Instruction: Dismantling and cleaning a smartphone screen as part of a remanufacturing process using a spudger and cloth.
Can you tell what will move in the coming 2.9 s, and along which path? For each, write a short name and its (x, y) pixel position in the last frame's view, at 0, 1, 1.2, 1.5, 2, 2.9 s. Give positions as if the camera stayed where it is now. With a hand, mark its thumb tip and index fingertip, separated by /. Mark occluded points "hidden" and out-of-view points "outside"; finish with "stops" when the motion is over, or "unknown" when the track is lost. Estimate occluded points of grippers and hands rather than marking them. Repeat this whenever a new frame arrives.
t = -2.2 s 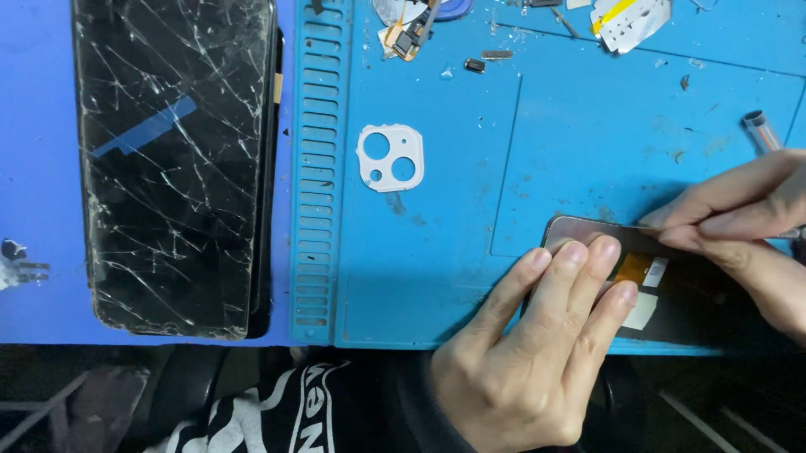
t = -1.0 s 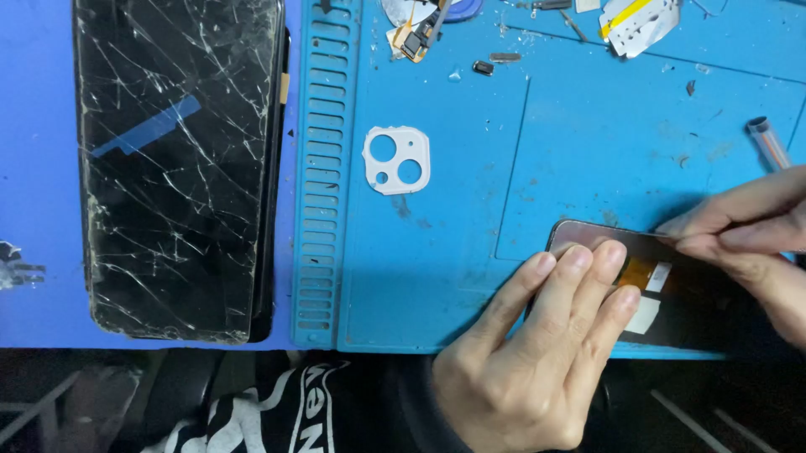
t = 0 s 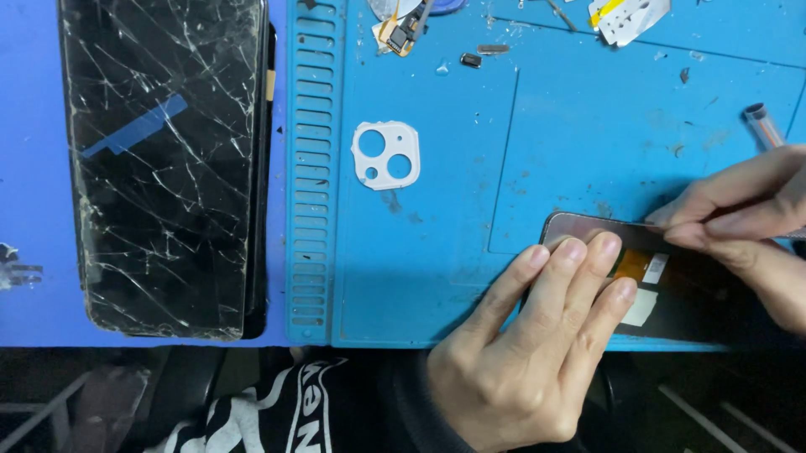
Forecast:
smartphone display panel with orange flex cable: (667, 284) (661, 283) (659, 284) (655, 285) (651, 284) (664, 287)
metal spudger: (781, 235) (744, 227) (737, 225) (734, 239) (727, 236) (764, 233)
left hand: (591, 321)/(615, 266) (597, 319)/(598, 275) (596, 321)/(595, 276) (590, 321)/(591, 276) (593, 319)/(596, 273) (592, 320)/(599, 277)
right hand: (681, 233)/(693, 243) (638, 219)/(642, 232) (632, 221)/(631, 232) (633, 224)/(644, 223) (630, 218)/(649, 214) (642, 229)/(639, 236)

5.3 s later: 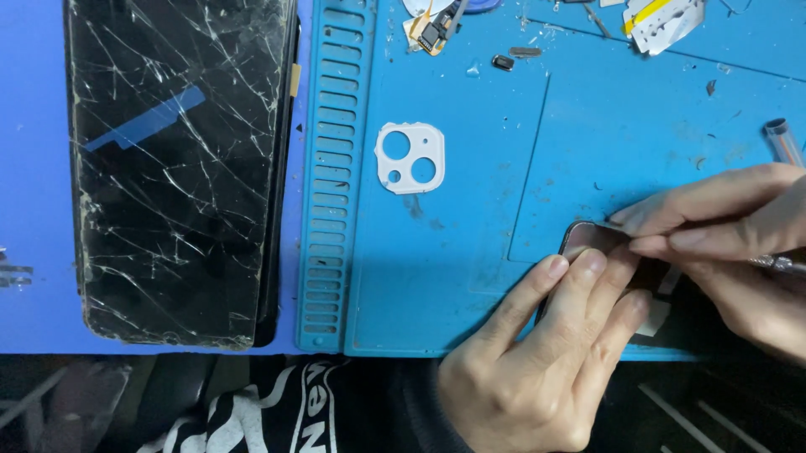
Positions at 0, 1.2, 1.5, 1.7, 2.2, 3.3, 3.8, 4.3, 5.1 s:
smartphone display panel with orange flex cable: (680, 294) (665, 301) (667, 304) (654, 300) (661, 301) stops
metal spudger: (763, 260) (767, 253) (763, 256) (738, 253) (742, 252) (766, 261) (753, 258) (749, 257) (739, 255)
left hand: (611, 333)/(621, 283) (612, 329)/(611, 282) (606, 326)/(596, 283) (605, 326)/(599, 284) (615, 324)/(606, 280) (609, 323)/(607, 280) (607, 331)/(612, 277) (612, 338)/(608, 290) (606, 330)/(604, 285)
right hand: (657, 238)/(655, 238) (662, 235)/(665, 248) (656, 235)/(651, 243) (635, 240)/(638, 242) (635, 239)/(638, 246) (650, 236)/(653, 240) (641, 241)/(652, 247) (644, 241)/(648, 244) (635, 236)/(628, 245)

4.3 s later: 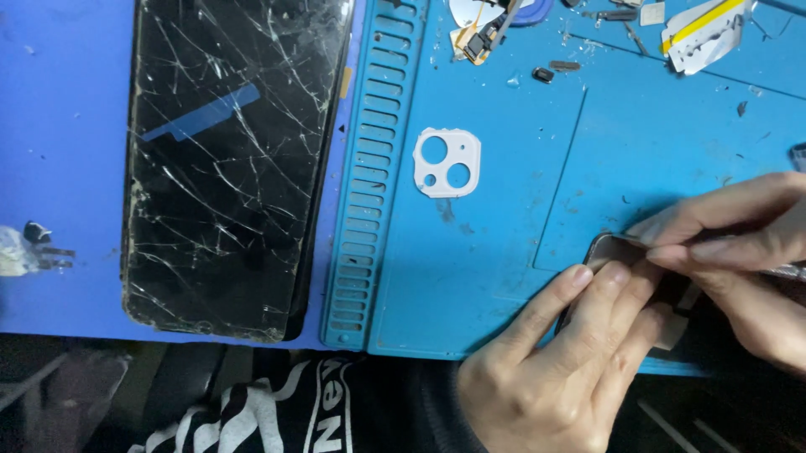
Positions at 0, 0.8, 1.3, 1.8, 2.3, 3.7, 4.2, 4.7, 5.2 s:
smartphone display panel with orange flex cable: (698, 313) (694, 310) (696, 308) (722, 316) outside outside (795, 363) outside (757, 259)
metal spudger: (780, 269) (767, 268) (762, 265) outside outside outside outside outside outside
left hand: (640, 343)/(637, 295) (634, 335)/(632, 291) (631, 334)/(636, 289) (641, 342)/(667, 292) (719, 433)/outside (723, 413)/outside (796, 406)/outside outside outside
right hand: (670, 250)/(675, 253) (659, 245)/(653, 253) (660, 241)/(658, 252) (735, 238)/(726, 246) outside (785, 343)/(773, 296) outside outside (778, 316)/(745, 293)

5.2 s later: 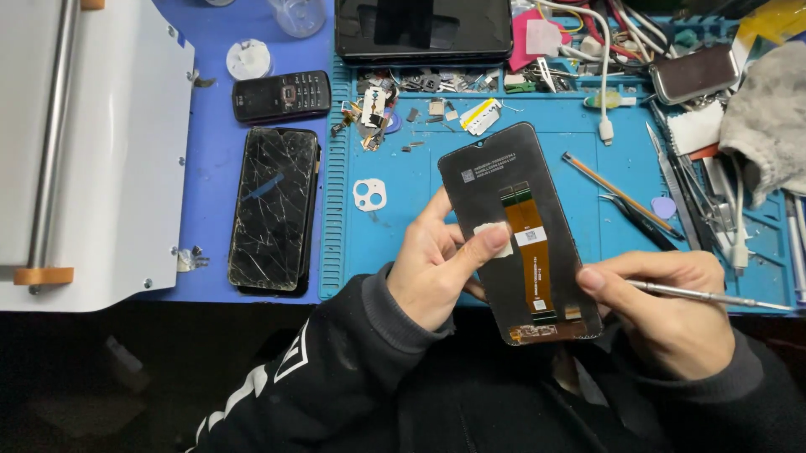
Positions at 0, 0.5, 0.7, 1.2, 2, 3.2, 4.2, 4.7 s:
smartphone display panel with orange flex cable: (520, 235) (530, 249) (531, 250) (530, 246) (505, 230) (475, 222) (417, 246) (405, 258)
metal spudger: (683, 293) (674, 289) (673, 276) (662, 270) (648, 290) (628, 311) (644, 251) (643, 226)
gray cleaning cloth: (771, 123) (771, 123) (771, 123) (771, 123) (771, 123) (771, 123) (771, 123) (682, 160)
left hand: (499, 231)/(495, 190) (510, 243)/(508, 204) (511, 243)/(505, 198) (510, 241)/(507, 200) (503, 218)/(500, 196) (470, 209)/(459, 182) (414, 245)/(390, 194) (401, 256)/(378, 206)
right hand: (597, 278)/(584, 273) (581, 256)/(568, 243) (584, 244)/(577, 256) (604, 240)/(593, 229) (572, 262)/(568, 259) (562, 266)/(564, 266) (660, 279)/(705, 295) unknown

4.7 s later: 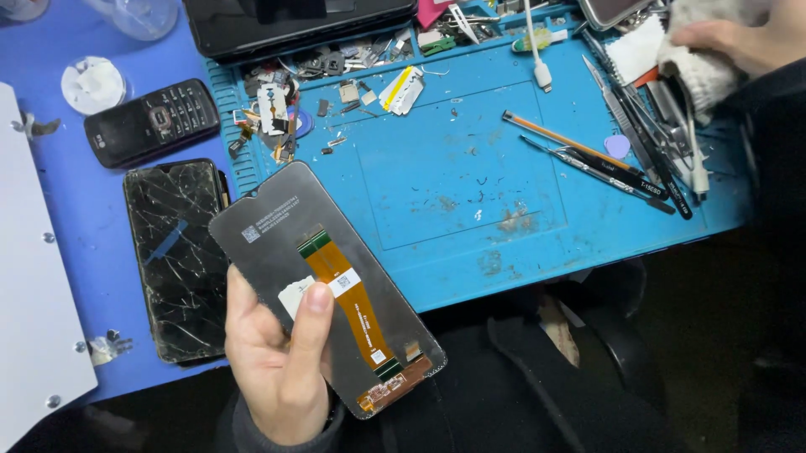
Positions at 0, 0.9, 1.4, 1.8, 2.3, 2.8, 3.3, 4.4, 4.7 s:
smartphone display panel with orange flex cable: (327, 288) (307, 304) (326, 304) (349, 294) (366, 284) (378, 283) (389, 274) (458, 267) (453, 264)
gray cleaning cloth: (602, 129) (438, 270) (396, 166) (502, 226) (498, 212) (498, 163) (597, 312) hidden hidden
left hand: (319, 291)/(279, 232) (298, 311)/(270, 256) (318, 308)/(288, 252) (344, 298)/(320, 235) (361, 286)/(334, 224) (372, 283)/(340, 222) (384, 277)/(358, 218) (451, 297)/(392, 192) (448, 300)/(385, 199)

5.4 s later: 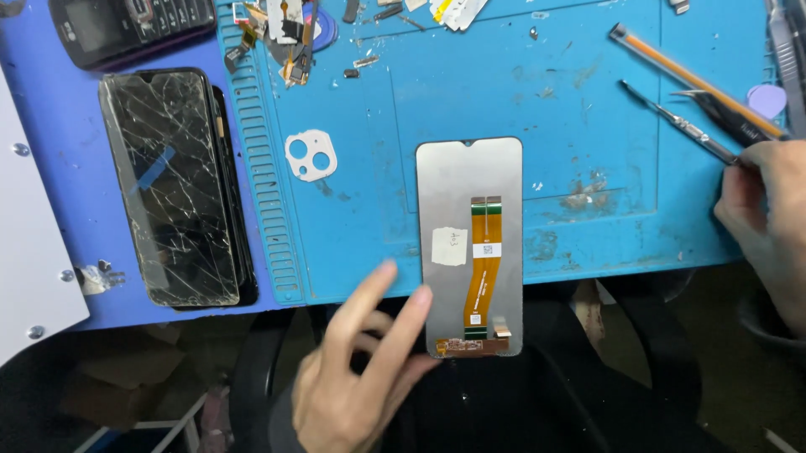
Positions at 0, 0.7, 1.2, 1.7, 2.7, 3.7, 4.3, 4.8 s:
smartphone display panel with orange flex cable: (470, 247) (486, 261) (478, 243) stops
metal spudger: (718, 150) (658, 142) (542, 115) (672, 227) (570, 184) (561, 188) (586, 196) (607, 209)
left hand: (430, 361)/(422, 297) (497, 332)/(531, 297) (499, 248)/(512, 207) (489, 245)/(498, 211) (483, 250)/(488, 205) stops
right hand: (733, 175)/(743, 177) (705, 154)/(702, 151) (609, 182)/(617, 173) (694, 222)/(657, 232) (616, 196)/(618, 196) (631, 204)/(614, 195) (620, 199)/(614, 199) (660, 216)/(623, 211)

